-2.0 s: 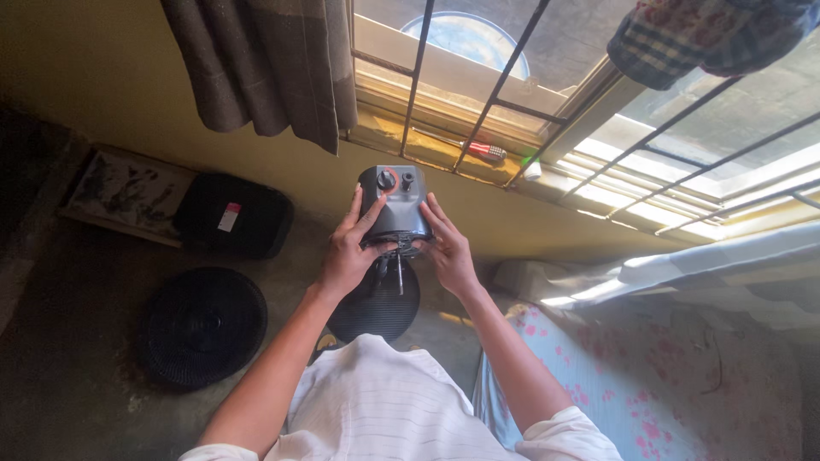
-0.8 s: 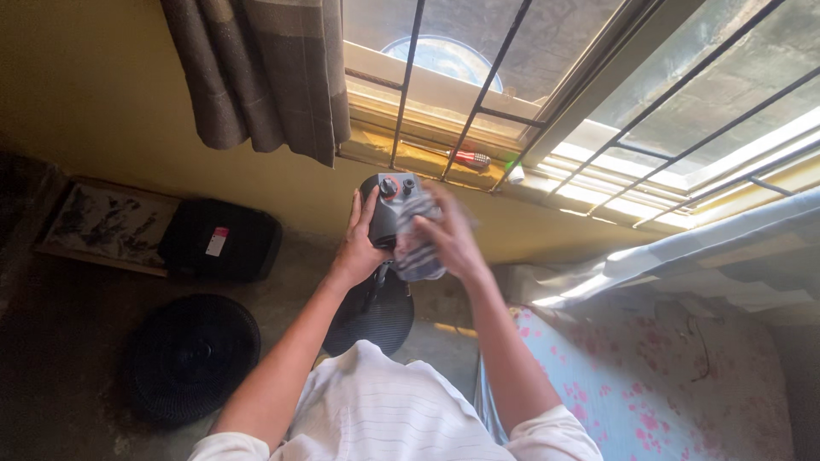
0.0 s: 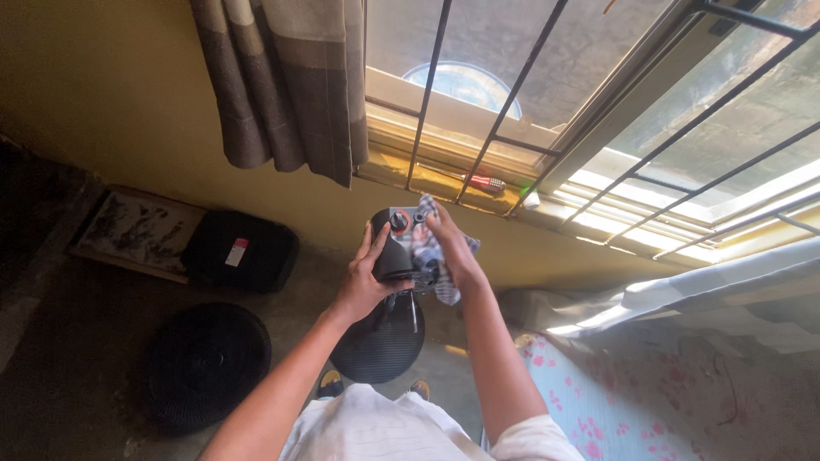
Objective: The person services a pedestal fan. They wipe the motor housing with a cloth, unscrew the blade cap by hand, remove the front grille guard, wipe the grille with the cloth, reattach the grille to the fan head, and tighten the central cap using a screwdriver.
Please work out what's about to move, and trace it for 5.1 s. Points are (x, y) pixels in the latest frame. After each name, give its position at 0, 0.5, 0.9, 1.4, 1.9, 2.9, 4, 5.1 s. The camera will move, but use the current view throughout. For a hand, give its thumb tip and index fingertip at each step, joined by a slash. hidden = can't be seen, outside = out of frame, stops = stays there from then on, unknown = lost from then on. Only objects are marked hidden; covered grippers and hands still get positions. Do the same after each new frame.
checkered cloth: (436, 251) (449, 245) (440, 273) (430, 259) (402, 260) (357, 250) (375, 244) (390, 226)
grey pedestal fan motor housing: (400, 246) (408, 252) (401, 246) (396, 245) (383, 244) (399, 243) (400, 259) (392, 269)
left hand: (412, 288)/(385, 222) (415, 293)/(386, 228) (409, 286)/(380, 221) (381, 267)/(359, 225) (430, 285)/(406, 245) (371, 225)/(379, 214) (383, 223)/(377, 218) (397, 223)/(416, 203)
right hand: (428, 219)/(427, 205) (418, 218)/(399, 217) (435, 238)/(437, 227) (360, 267)/(387, 238) (441, 203)/(443, 197) (415, 189)/(400, 199) (398, 201)/(390, 218) (395, 277)/(428, 239)

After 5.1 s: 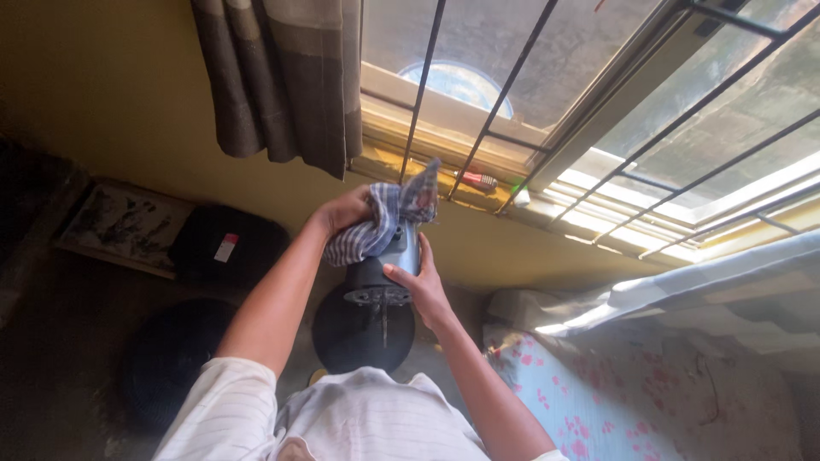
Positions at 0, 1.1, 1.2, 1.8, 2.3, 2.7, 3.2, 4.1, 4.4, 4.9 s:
checkered cloth: (382, 218) (363, 247) (357, 258) (385, 242) (389, 241) (513, 383) (552, 457) (374, 243) (367, 265) (368, 252)
grey pedestal fan motor housing: (383, 260) (401, 231) (401, 229) (398, 228) (396, 227) (392, 230) (394, 228) (401, 229) stops
left hand: (389, 214)/(408, 196) (383, 262)/(377, 244) (378, 265)/(381, 267) (404, 260)/(400, 238) (407, 262)/(403, 233) (423, 448)/(453, 350) outside (373, 219)/(381, 205) (361, 202)/(393, 211) (363, 201)/(384, 200)
right hand: (386, 268)/(419, 232) (408, 264)/(432, 221) (408, 259)/(436, 219) (412, 258)/(416, 233) (413, 258)/(416, 255) (411, 261)/(431, 218) (412, 261)/(430, 218) (409, 260)/(429, 219) (413, 260)/(433, 219) (415, 262)/(437, 222)

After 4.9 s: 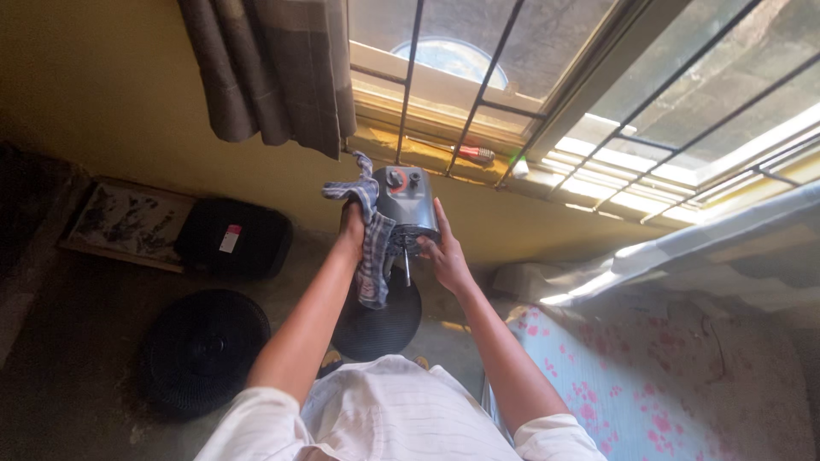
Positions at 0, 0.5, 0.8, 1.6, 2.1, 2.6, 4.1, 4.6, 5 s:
checkered cloth: (369, 230) (393, 273) (402, 287) (466, 261) (427, 233) (424, 233) hidden hidden hidden
grey pedestal fan motor housing: (404, 206) (394, 211) (396, 207) (398, 211) (388, 210) (379, 211) (349, 246) (358, 253) (364, 253)
left hand: (361, 180)/(382, 178) (362, 245)/(386, 232) (375, 261)/(392, 259) (397, 271)/(408, 272) (407, 271)/(410, 283) (400, 273)/(408, 277) (361, 319)/(367, 319) (368, 320)/(373, 322) (371, 321)/(379, 319)
right hand: (416, 238)/(436, 198) (414, 245)/(430, 204) (412, 238)/(433, 198) (456, 284)/(481, 251) (424, 250)/(432, 222) (429, 216)/(419, 192) (368, 259)/(357, 259) (370, 261)/(360, 262) (372, 248)/(360, 249)

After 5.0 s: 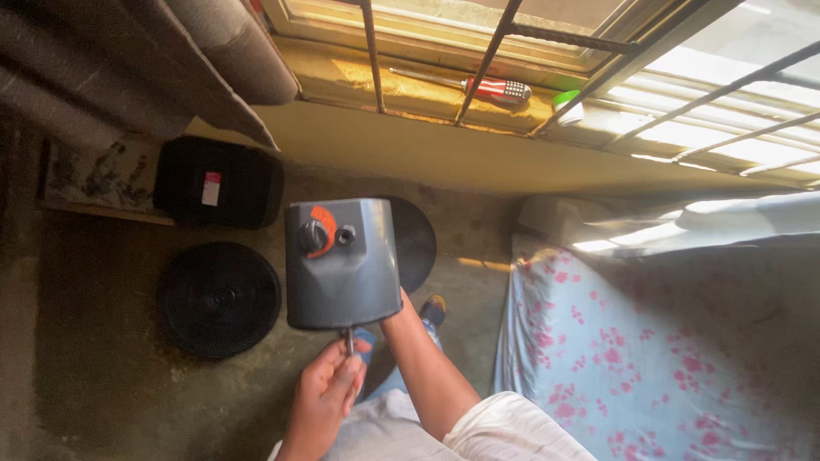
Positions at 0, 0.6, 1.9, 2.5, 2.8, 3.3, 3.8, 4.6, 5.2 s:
checkered cloth: hidden (416, 227) (412, 276) (581, 91) (532, 36) (527, 48) (518, 68) stops
grey pedestal fan motor housing: (342, 262) (356, 239) (351, 214) (368, 212) (368, 216) (367, 217) (374, 223) stops
left hand: (356, 361)/(367, 351) (369, 338)/(381, 327) (366, 303)/(378, 291) (377, 300)/(388, 290) (375, 301)/(388, 291) (378, 303)/(390, 294) (387, 309)/(398, 301) stops
right hand: (360, 231)/(345, 233) (431, 224)/(449, 158) (425, 250)/(423, 223) (611, 27)/(640, 30) outside (460, 97)/(466, 76) (390, 167)/(384, 168) (387, 180)/(377, 174) (380, 172)/(376, 171)

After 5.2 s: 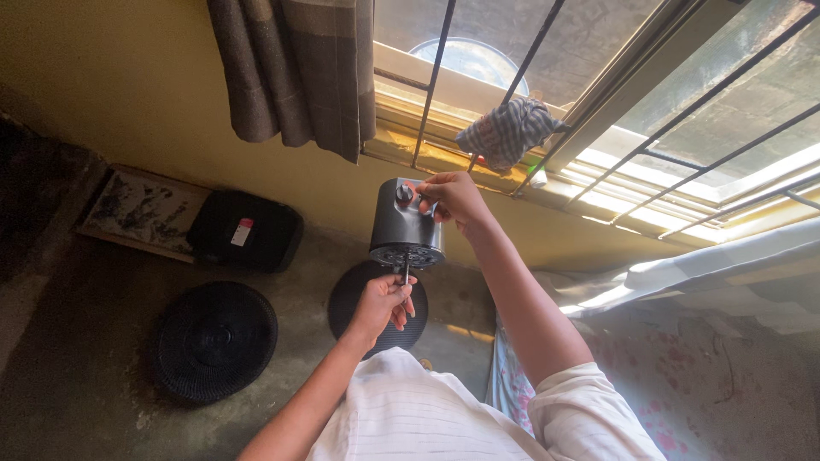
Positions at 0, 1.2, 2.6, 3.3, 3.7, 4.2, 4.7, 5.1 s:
left hand: (408, 287)/(416, 284) (408, 286)/(416, 284) (413, 190)/(405, 181) (405, 182)/(404, 197) (410, 193)/(402, 186) (397, 179)/(385, 185) (404, 195)/(417, 183) (410, 195)/(403, 186)
right hand: (422, 184)/(417, 187) (401, 203)/(406, 195) (414, 225)/(445, 196) (413, 230)/(443, 201) (410, 228)/(438, 197) (403, 231)/(429, 199) (416, 226)/(439, 197) (415, 224)/(441, 193)

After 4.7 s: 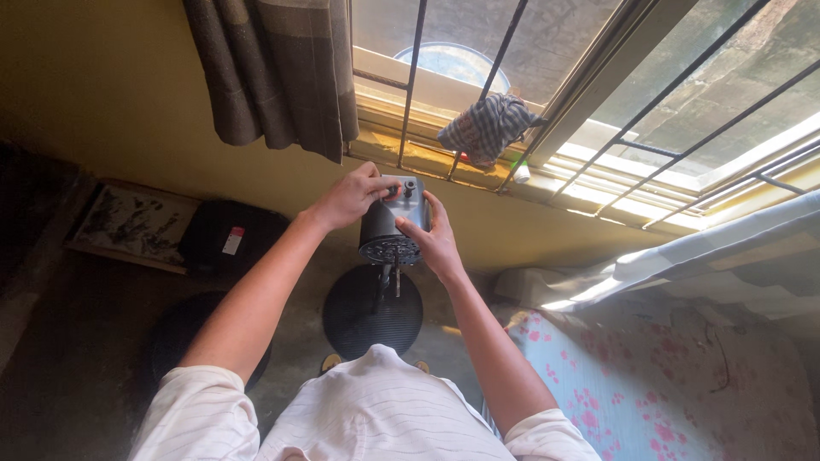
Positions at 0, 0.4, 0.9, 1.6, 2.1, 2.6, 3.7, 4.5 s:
left hand: (387, 192)/(400, 180) (394, 191)/(387, 184) (384, 168)/(371, 178) (394, 185)/(385, 176) (400, 187)/(390, 184) (395, 191)/(400, 182) (386, 173)/(375, 184) (412, 240)/(391, 199)
right hand: (400, 222)/(423, 193) (399, 219)/(425, 190) (395, 223)/(419, 194) (407, 218)/(429, 190) (404, 224)/(426, 195) (406, 223)/(429, 194) (413, 201)/(430, 186) (412, 182)/(403, 183)

